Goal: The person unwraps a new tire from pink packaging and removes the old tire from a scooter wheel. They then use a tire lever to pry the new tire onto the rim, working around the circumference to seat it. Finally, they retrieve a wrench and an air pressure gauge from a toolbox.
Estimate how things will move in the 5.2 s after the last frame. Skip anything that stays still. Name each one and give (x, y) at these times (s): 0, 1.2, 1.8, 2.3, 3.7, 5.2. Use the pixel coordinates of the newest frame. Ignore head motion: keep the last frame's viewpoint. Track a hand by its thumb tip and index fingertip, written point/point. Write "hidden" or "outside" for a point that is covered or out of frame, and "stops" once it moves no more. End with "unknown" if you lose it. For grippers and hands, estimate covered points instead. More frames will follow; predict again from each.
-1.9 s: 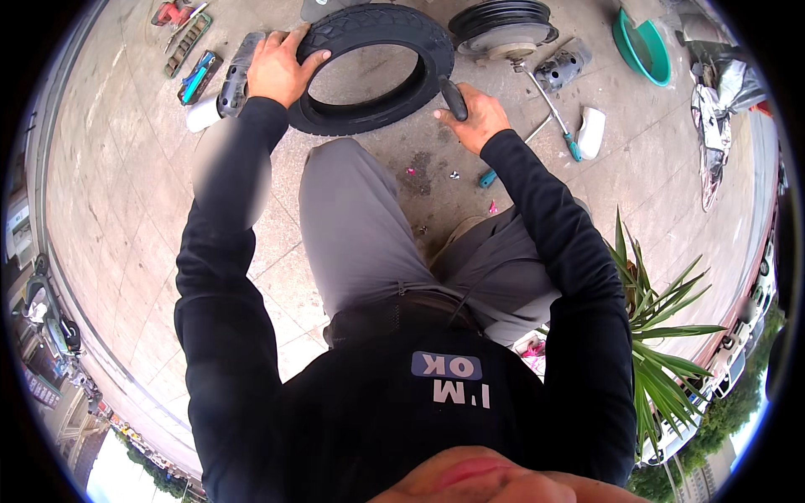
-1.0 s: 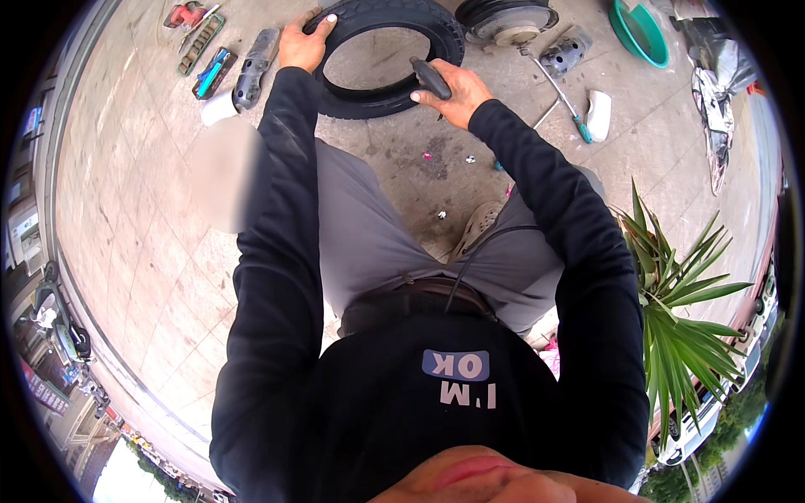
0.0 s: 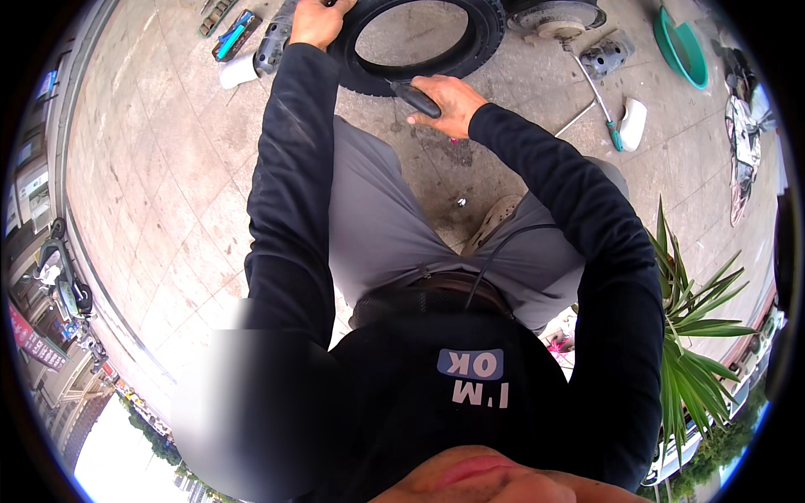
black treaded scooter tire: (415, 35) (414, 36) (448, 53) (358, 86) (356, 68) (361, 69)
green spray bottle with black nozzle: (420, 101) (486, 118) (565, 79) (437, 89) (469, 93) (423, 117)
left hand: outside outside (386, 53)/(393, 6) (283, 46)/(273, 46) (306, 14)/(291, 10) (306, 14)/(296, 10)
right hand: (409, 118)/(422, 101) (471, 114)/(481, 101) (543, 34)/(547, 26) (391, 77)/(401, 65) (440, 95)/(452, 85) (387, 130)/(396, 115)

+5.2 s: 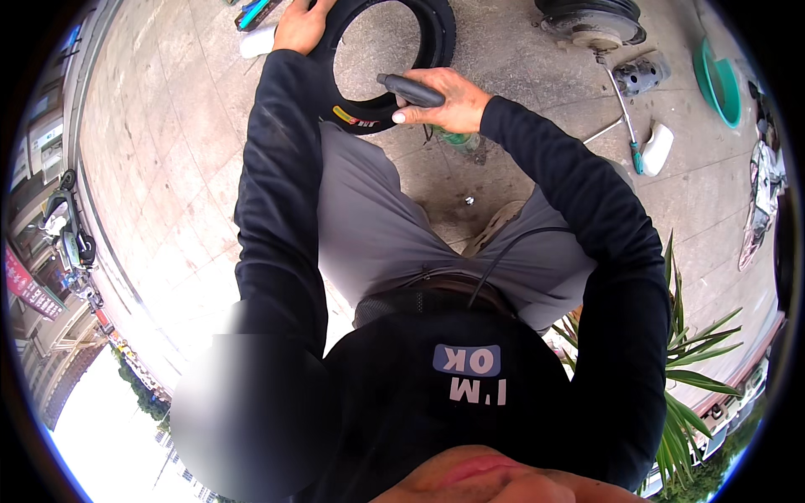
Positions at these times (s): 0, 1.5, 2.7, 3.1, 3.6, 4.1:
black treaded scooter tire: (381, 54) (280, 83) (197, 112) hidden hidden hidden
green spray bottle with black nozzle: (438, 113) (413, 44) hidden hidden hidden hidden
left hand: outside (249, 77)/(215, 55) (155, 206)/(118, 169) unknown
right hand: (398, 123)/(410, 107) (396, 41)/(402, 18) (494, 33)/outside unknown

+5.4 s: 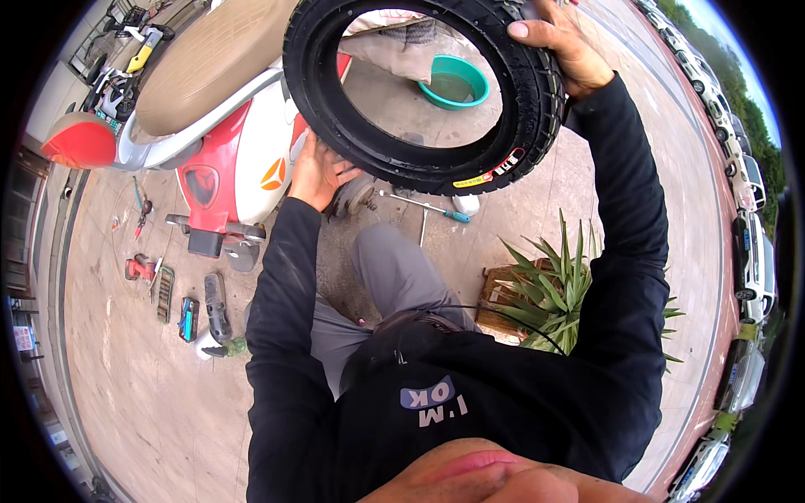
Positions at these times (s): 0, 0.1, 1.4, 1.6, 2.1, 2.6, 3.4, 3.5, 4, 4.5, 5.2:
black treaded scooter tire: (423, 78) (432, 105) (391, 173) (369, 190) (353, 191) (342, 250) (346, 238) (347, 231) (353, 231) (347, 224) (347, 225)
black wheel rim with hub motor: (352, 191) (352, 191) (352, 191) (352, 191) (352, 191) (341, 195) (322, 194) stops
left hand: (312, 126)/(338, 128) (322, 127)/(319, 120) (393, 192)/(383, 146) (377, 187)/(358, 148) (348, 231)/(329, 182) (355, 265)/(345, 224) (370, 248)/(370, 214) (370, 240)/(375, 212) (380, 251)/(368, 219) (375, 239)/(358, 208) (368, 240)/(335, 197)
right hand: (514, 26)/outside (491, 46)/outside (411, 119)/(397, 120) (386, 127)/(378, 134) (387, 119)/(390, 121) (364, 180)/(337, 171) (341, 174)/(321, 160) (348, 180)/(322, 165) (362, 184)/(316, 183) (342, 196)/(307, 191) (356, 189)/(323, 178)

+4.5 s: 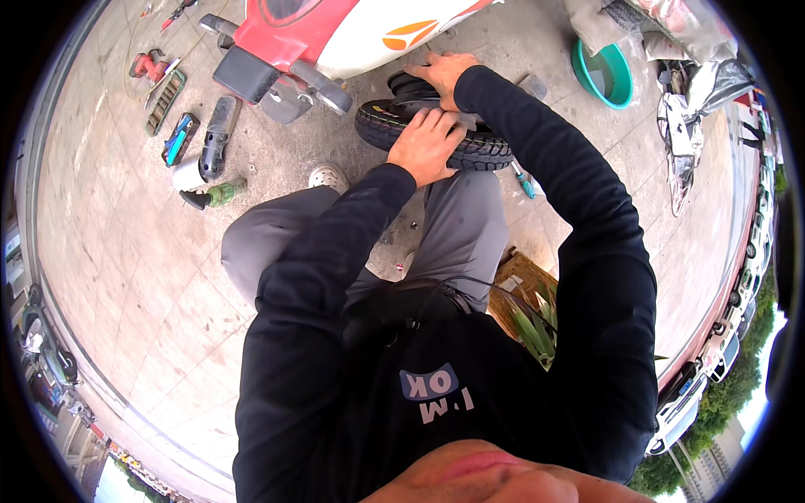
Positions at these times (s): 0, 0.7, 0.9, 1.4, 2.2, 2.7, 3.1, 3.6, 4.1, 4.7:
black wheel rim with hub motor: (425, 94) (435, 94) (424, 82) (448, 86) (433, 92) (428, 87) (435, 91) (466, 93) stops
tire lever with teal and black handle: hidden hidden hidden hidden hidden hidden hidden (480, 177) (496, 201) (613, 140)
left hand: (453, 171)/(460, 129) (446, 168)/(444, 100) (448, 153)/(436, 84) (442, 157)/(451, 100) (444, 185)/(446, 119) (438, 181)/(436, 111) (440, 171)/(447, 112) (434, 166)/(445, 105) (434, 161)/(444, 99) (439, 162)/(448, 99)
right hand: (444, 98)/(405, 66) (464, 101)/(434, 65) (444, 86)/(425, 56) (457, 107)/(436, 60) (453, 110)/(429, 67) (432, 79)/(440, 73) (433, 88)/(444, 73) (473, 179)/(484, 188) (486, 220)/(494, 230) (657, 139)/(655, 133)

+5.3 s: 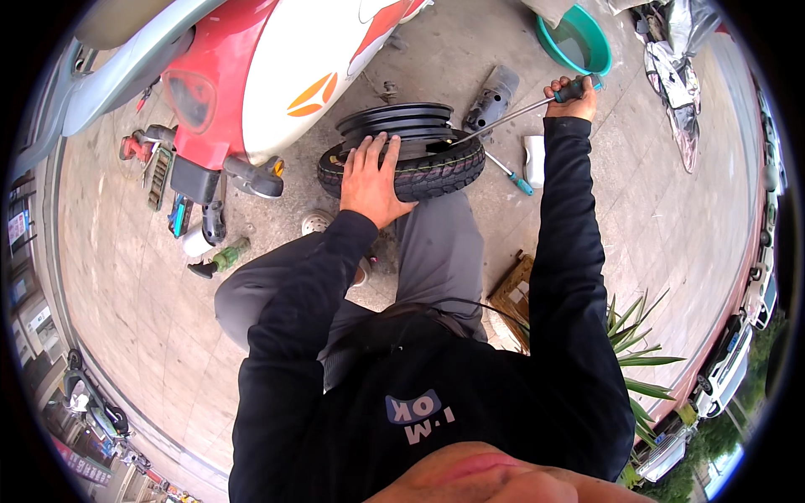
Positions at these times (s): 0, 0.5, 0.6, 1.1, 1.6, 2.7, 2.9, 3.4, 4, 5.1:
black treaded scooter tire: (405, 169) (402, 173) (403, 173) (402, 166) (401, 167) (399, 161) (401, 162) (427, 160) (396, 168) (403, 148)
tire lever with teal and black handle: (522, 111) (465, 78) (458, 81) (497, 89) (384, 121) (324, 117) (347, 109) (283, 165) (375, 96) (400, 86)
left hand: (409, 199)/(396, 135) (410, 205)/(397, 145) (409, 205)/(396, 148) (415, 197)/(403, 144) (430, 195)/(417, 144) (427, 206)/(417, 173) (421, 211)/(406, 178) (423, 207)/(411, 172) (420, 207)/(410, 162) (415, 167)/(397, 130)
right hand: (585, 77)/(577, 77) (459, 25)/(466, 28) (438, 29)/(447, 32) (560, 97)/(530, 62) (472, 88)/(429, 37) (286, 143)/(302, 132) (310, 97)/(324, 99) (266, 187)/(279, 170) (379, 37)/(389, 44) (445, 20)/(446, 35)

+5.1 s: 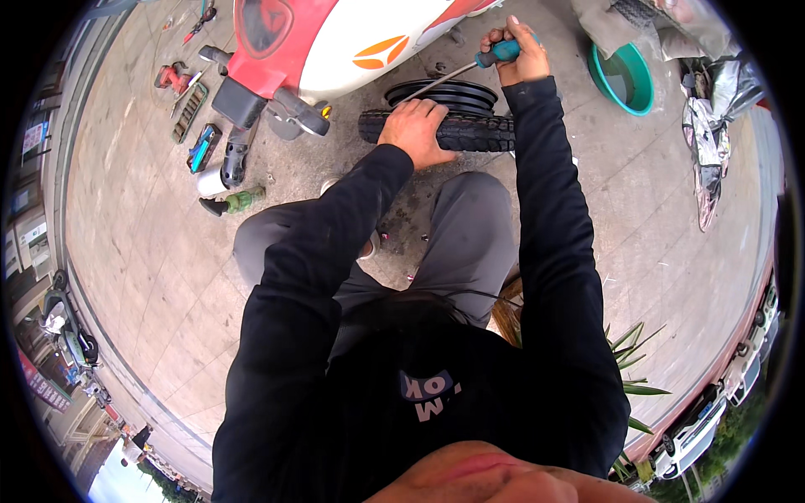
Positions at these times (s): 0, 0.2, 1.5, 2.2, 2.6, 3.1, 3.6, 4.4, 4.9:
black treaded scooter tire: (447, 130) (454, 137) (452, 139) (425, 146) (442, 141) (444, 143) (445, 131) (491, 100) (488, 92)
black wheel rim with hub motor: (443, 98) (457, 102) (483, 105) (480, 105) (479, 106) (477, 108) (466, 108) (494, 145) (497, 139)
tire lever with teal and black handle: (459, 72) (475, 75) (592, 132) (511, 89) (502, 60) (486, 82) (598, 106) (564, 133) (536, 99)
left hand: (453, 151)/(445, 112) (459, 159)/(453, 119) (454, 131)/(441, 76) (428, 99)/(428, 86) (423, 92)/(430, 85) (408, 102)/(417, 95) (419, 85)/(411, 99) (479, 112)/(471, 67) (489, 105)/(478, 60)
right hand: (515, 23)/(513, 37) (534, 34)/(534, 48) (674, 201)/(665, 172) (479, 141)/(489, 116) (535, 22)/(527, 29) (545, 34)/(543, 45) (682, 114)/(671, 115) (554, 135)/(569, 119) (527, 101)/(532, 87)

